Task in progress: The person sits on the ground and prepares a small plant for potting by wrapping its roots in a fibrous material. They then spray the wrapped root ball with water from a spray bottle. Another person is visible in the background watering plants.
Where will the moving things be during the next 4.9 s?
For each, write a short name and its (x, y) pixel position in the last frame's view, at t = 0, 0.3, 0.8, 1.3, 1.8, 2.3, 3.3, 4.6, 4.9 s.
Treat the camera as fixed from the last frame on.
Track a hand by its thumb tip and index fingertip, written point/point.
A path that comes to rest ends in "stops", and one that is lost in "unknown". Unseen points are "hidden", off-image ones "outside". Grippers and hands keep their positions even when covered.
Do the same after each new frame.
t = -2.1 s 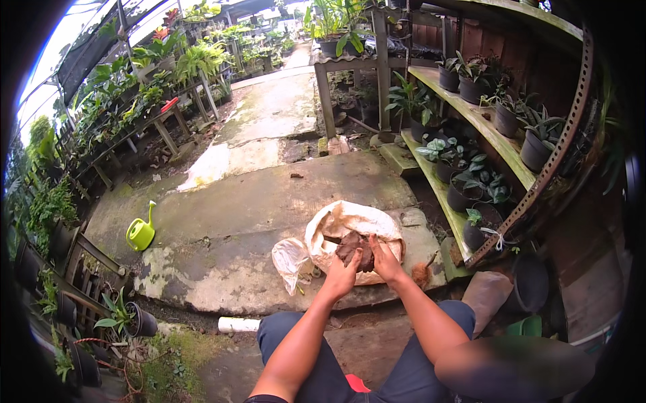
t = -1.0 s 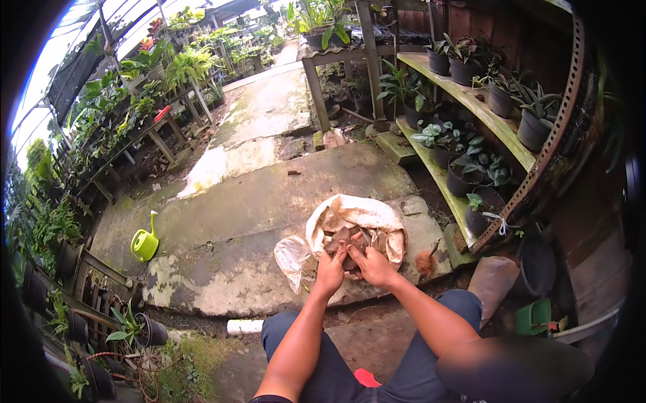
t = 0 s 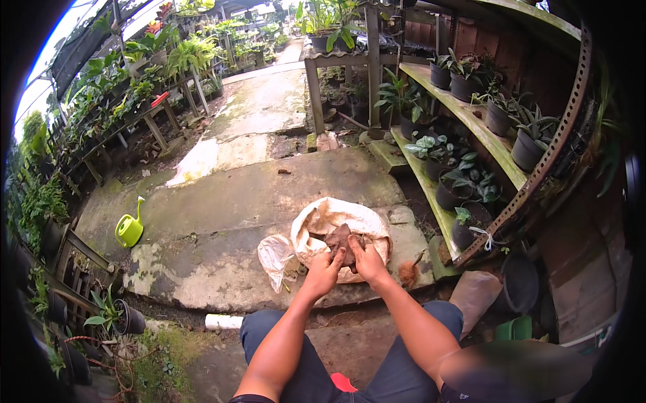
brown clump of soil: (341, 243) (340, 247) (327, 251) (331, 252) (335, 263) (337, 264) (343, 260) (342, 250) (339, 248)
left hand: (344, 250)/(337, 267) (339, 250)/(329, 269) (328, 241)/(332, 244) (327, 239)/(337, 240) (330, 250)/(338, 248) (332, 247)/(342, 243) (338, 254)/(332, 266) (337, 252)/(333, 265) (327, 244)/(334, 257)
right hand: (346, 239)/(349, 259) (347, 237)/(352, 259) (337, 245)/(338, 265) (336, 247)/(339, 263) (332, 250)/(337, 272) (335, 245)/(330, 259) (343, 241)/(343, 244) (344, 241)/(342, 259) (330, 257)/(331, 270)

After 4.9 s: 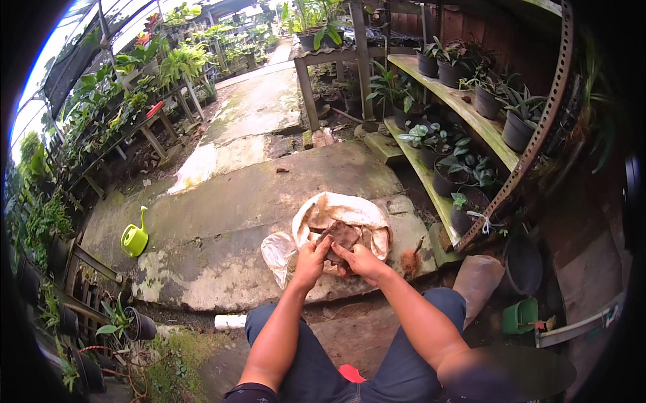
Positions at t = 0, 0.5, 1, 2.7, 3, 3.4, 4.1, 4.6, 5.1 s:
brown clump of soil: (340, 239) (344, 241) (341, 238) (298, 236) (319, 230) (321, 232) (333, 238) stops
single-leaf seedling with soil root ball: hidden hidden hidden hidden (386, 246) (360, 233) (338, 236) stops
left hand: (328, 236)/(336, 247) (328, 236)/(331, 255) (330, 230)/(337, 238) (298, 230)/(302, 226) (302, 224)/(313, 222) (326, 227)/(321, 220) (324, 232)/(341, 232) (330, 232)/(333, 227) (344, 237)/(338, 231)
right hand: (332, 248)/(334, 261) (336, 245)/(340, 258) (335, 245)/(341, 260) (361, 263)/(375, 251) (376, 241)/(381, 243) (361, 219)/(355, 219) (331, 245)/(337, 232) (336, 231)/(347, 218) (344, 225)/(339, 224)

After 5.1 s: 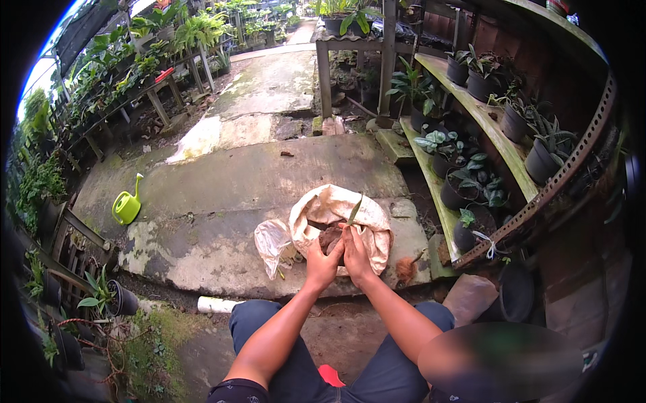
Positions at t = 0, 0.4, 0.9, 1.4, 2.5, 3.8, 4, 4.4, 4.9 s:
left hand: (345, 240)/(339, 232) (334, 236)/(329, 230) (333, 237)/(327, 227) (334, 236)/(329, 231) (351, 239)/(345, 226) (336, 227)/(341, 227) (340, 233)/(340, 223) (349, 239)/(348, 223) (353, 232)/(340, 212)
right hand: (347, 227)/(340, 224) (341, 227)/(331, 234) (340, 229)/(332, 241) (343, 230)/(329, 238) (356, 223)/(343, 224) (350, 222)/(336, 229) (342, 224)/(331, 226) (347, 230)/(336, 229) (352, 222)/(342, 221)

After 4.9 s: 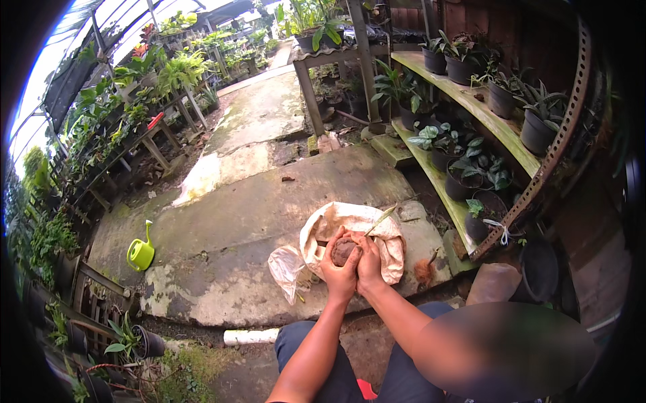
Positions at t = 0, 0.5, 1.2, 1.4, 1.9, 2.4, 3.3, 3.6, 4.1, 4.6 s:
single-leaf seedling with soil root ball: (346, 251) (346, 246) (351, 246) (350, 249) (352, 239) (336, 240) (351, 270) (348, 268) (386, 270) (401, 262)
left hand: (358, 247)/(342, 230) (356, 242)/(350, 229) (359, 243)/(352, 229) (356, 244)/(354, 238) (367, 246)/(347, 224) (343, 231)/(334, 226) (358, 267)/(351, 250) (357, 265)/(356, 251) (403, 268)/(398, 244) (420, 271)/(415, 243)
right hand: (357, 237)/(347, 238) (359, 232)/(349, 231) (360, 232)/(345, 230) (359, 237)/(343, 234) (365, 218)/(345, 224) (349, 221)/(337, 221) (370, 245)/(357, 248) (365, 247)/(346, 245) (392, 250)/(376, 249) (404, 234)/(394, 232)

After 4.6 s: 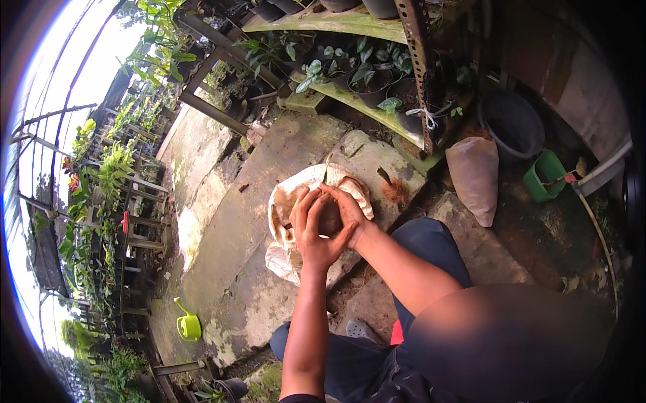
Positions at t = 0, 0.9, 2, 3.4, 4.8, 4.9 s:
single-leaf seedling with soil root ball: (328, 217) (373, 176) (404, 265) (402, 271) stops
translucent plastic bag of coconut fiber: (474, 176) (474, 176) (474, 176) (398, 208) (369, 250) (369, 250)
left hand: (348, 216)/(323, 195) (373, 168)/(366, 161) (403, 269)/(397, 263) (377, 221)/(356, 198) (331, 232)/(336, 225) (324, 229)/(329, 222)
right hand: (323, 186)/(310, 192) (367, 152)/(355, 158) (472, 158)/(471, 157) (420, 183)/(410, 185) (357, 249)/(339, 213) (358, 245)/(340, 213)

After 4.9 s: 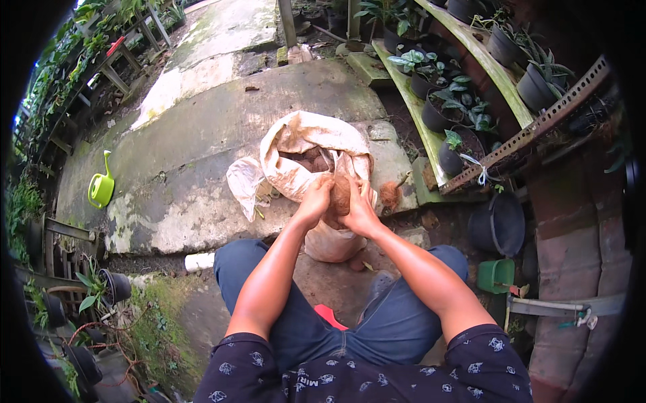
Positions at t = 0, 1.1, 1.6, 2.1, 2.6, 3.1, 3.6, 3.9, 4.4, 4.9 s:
single-leaf seedling with soil root ball: (357, 263) (357, 263) (359, 259) (365, 259) (336, 164) (316, 166) (331, 180) (358, 170) (345, 183) (296, 157)
wad of brown coconut fiber: (341, 194) (373, 184) (427, 195) (435, 186) (364, 158) (346, 171) (345, 184) (355, 186) (347, 196) (304, 163)
left hand: (333, 178)/(339, 176) (363, 184)/(364, 170) (359, 262)/(362, 241) (360, 270)/(371, 251) (344, 176)/(335, 148) (323, 173)/(316, 147) (347, 195)/(327, 165) (338, 201)/(314, 148) (361, 210)/(334, 149) (323, 166)/(290, 142)
right hand: (345, 213)/(353, 175) (377, 192)/(385, 169) (431, 192)/(438, 174) (437, 181)/(445, 167) (366, 168)/(371, 143) (353, 160)/(348, 153) (350, 163)/(328, 158) (374, 150)/(343, 145) (363, 161)/(340, 152) (341, 164)/(335, 159)

